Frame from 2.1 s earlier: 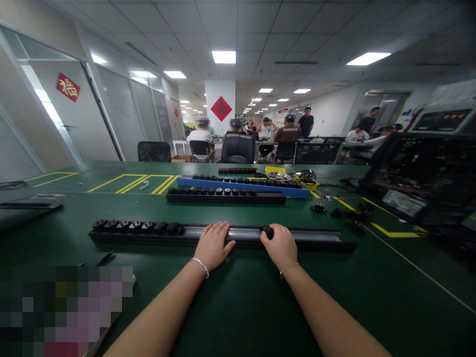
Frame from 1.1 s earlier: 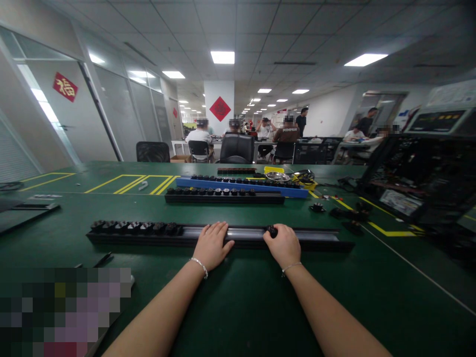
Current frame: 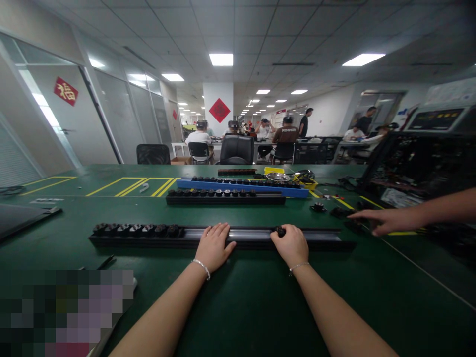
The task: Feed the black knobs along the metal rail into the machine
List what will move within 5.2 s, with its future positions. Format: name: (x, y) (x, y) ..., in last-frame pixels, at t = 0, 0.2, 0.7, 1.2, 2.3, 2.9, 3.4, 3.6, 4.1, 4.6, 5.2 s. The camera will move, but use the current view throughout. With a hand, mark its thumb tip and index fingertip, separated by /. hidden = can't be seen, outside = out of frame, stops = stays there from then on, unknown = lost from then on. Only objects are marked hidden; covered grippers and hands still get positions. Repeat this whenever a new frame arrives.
black knob: (280, 232) (282, 232) (287, 233) (288, 232) (292, 233) (295, 232) (298, 231) (297, 232) (299, 234) (301, 233) (305, 234)
right hand: (277, 232)/(279, 230) (279, 232)/(280, 231) (282, 232)/(285, 230) (284, 232)/(286, 231) (288, 232)/(291, 231) (291, 232)/(294, 231) (293, 232)/(295, 231) (293, 232)/(295, 231) (294, 233)/(296, 231) (296, 232)/(298, 231) (299, 232)/(302, 231)

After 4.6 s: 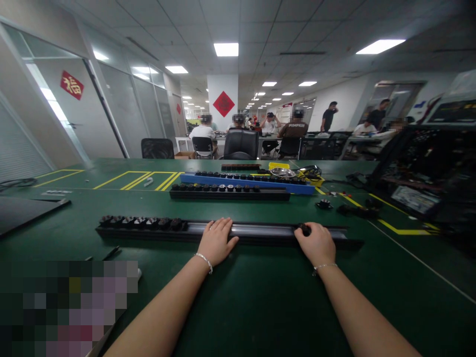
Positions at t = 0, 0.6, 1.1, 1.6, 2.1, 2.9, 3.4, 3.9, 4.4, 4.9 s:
black knob: (306, 230) (310, 231) (314, 230) (319, 230) (323, 230) (330, 230) (334, 230) (338, 231) (344, 231) (350, 232)
right hand: (300, 229)/(302, 228) (303, 229)/(306, 228) (308, 229)/(312, 227) (312, 228)/(316, 227) (317, 228)/(321, 227) (321, 228)/(327, 228) (326, 228)/(331, 228) (330, 228)/(337, 228) (336, 228)/(343, 228) (340, 229)/(348, 229)

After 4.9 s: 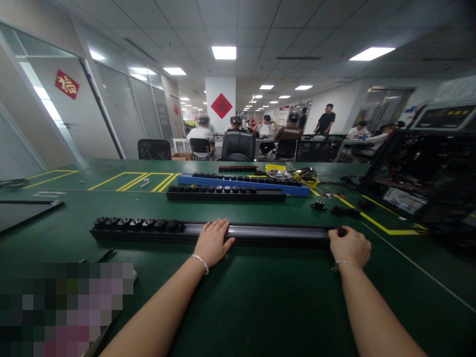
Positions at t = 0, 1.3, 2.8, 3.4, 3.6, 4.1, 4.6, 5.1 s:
black knob: (342, 232) (354, 233) hidden (361, 241) stops
black knob: (174, 226) hidden hidden (172, 225) (172, 224) (181, 225) (187, 225) (195, 224)
right hand: (334, 229)/(341, 229) (346, 229)/(355, 231) (339, 224)/(339, 217) (288, 230)/(283, 225) stops

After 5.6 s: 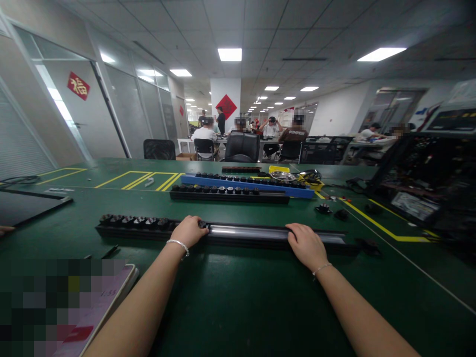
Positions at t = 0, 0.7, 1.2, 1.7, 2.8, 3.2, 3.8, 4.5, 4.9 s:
black knob: (202, 225) (204, 225) (210, 227) (216, 227) (224, 228) (227, 228) (232, 231) (235, 232) (239, 232)
left hand: (207, 229)/(202, 223) (207, 229)/(205, 224) (213, 230)/(210, 222) (219, 230)/(215, 222) (224, 231)/(224, 223) (225, 232)/(225, 222) (226, 235)/(229, 225) (230, 237)/(233, 228) (234, 241)/(237, 229)

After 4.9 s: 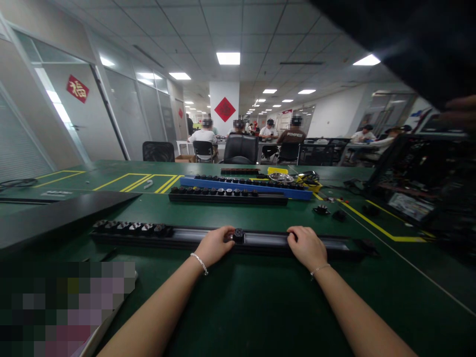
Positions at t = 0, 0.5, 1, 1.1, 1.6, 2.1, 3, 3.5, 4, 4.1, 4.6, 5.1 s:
black knob: (238, 234) (242, 235) (241, 235) (242, 236) (245, 236) (249, 237) (249, 232) (252, 232) (254, 232) (256, 231) (258, 233) (262, 233)
left hand: (233, 242)/(236, 231) (235, 246)/(238, 230) (235, 247)/(238, 230) (236, 247)/(238, 230) (236, 247)/(241, 233) (239, 251)/(244, 238) (237, 244)/(244, 234) (238, 244)/(246, 234) (239, 244)/(248, 236) stops
right hand: (293, 234)/(287, 233) (292, 234)/(287, 233) (293, 236)/(288, 234) (294, 236)/(289, 234) (294, 237)/(289, 235) (294, 236)/(289, 234) (293, 233)/(288, 231) (293, 232)/(288, 230) (251, 233)/(255, 227) (251, 232)/(254, 228) (254, 232)/(258, 229) (258, 232)/(261, 230)

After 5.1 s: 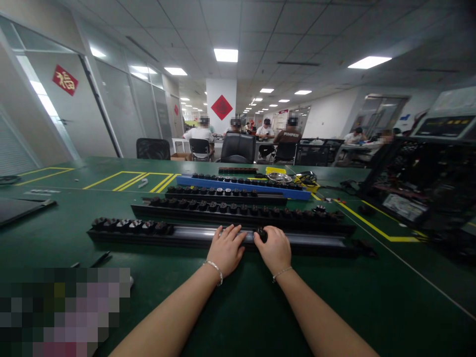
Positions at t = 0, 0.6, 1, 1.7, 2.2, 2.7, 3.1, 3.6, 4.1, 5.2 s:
black knob: (263, 235) (269, 235) (277, 236) (285, 238) (288, 238) (295, 237) (297, 238) (302, 237) (308, 237) (315, 237)
left hand: (243, 248)/(247, 235) (240, 246)/(240, 231) (240, 247)/(239, 230) stops
right hand: (258, 234)/(261, 232) (265, 234)/(269, 233) (273, 234)/(276, 234) (280, 236)/(283, 235) (282, 236)/(286, 235) (289, 235)/(292, 235) (291, 235)/(294, 235) (296, 235)/(300, 235) (301, 235)/(306, 235) (309, 235)/(314, 235)

